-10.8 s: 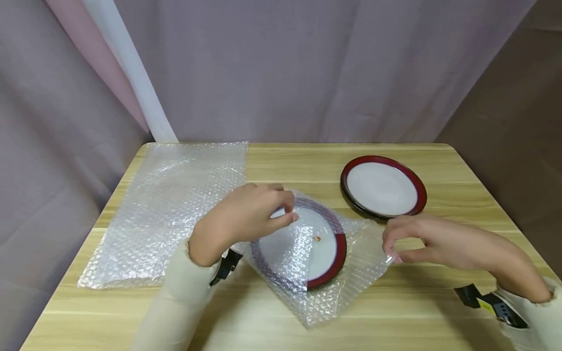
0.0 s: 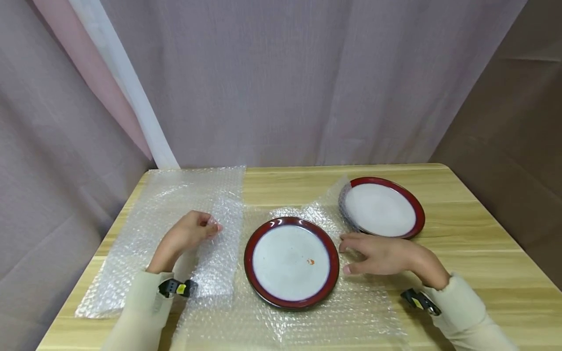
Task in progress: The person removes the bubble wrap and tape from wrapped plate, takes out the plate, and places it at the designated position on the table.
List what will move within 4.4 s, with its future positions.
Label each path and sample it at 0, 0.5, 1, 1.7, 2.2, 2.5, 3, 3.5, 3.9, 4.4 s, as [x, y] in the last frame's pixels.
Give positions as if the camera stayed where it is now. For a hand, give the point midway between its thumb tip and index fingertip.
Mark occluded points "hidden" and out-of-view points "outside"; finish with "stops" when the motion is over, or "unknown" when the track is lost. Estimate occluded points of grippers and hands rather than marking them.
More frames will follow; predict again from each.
left hand: [226, 230] [225, 232] [224, 230] [221, 230] [218, 227] [218, 219] [247, 247] [244, 276] [264, 260] [265, 252]
right hand: [349, 262] [349, 261] [349, 259] [340, 249] [340, 250] [338, 251] stops

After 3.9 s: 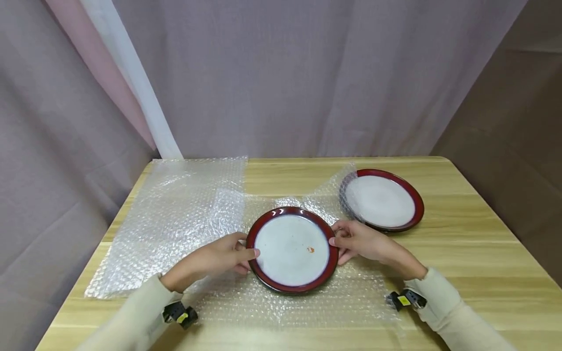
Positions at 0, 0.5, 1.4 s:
left hand: [266, 248] [267, 240] [266, 223]

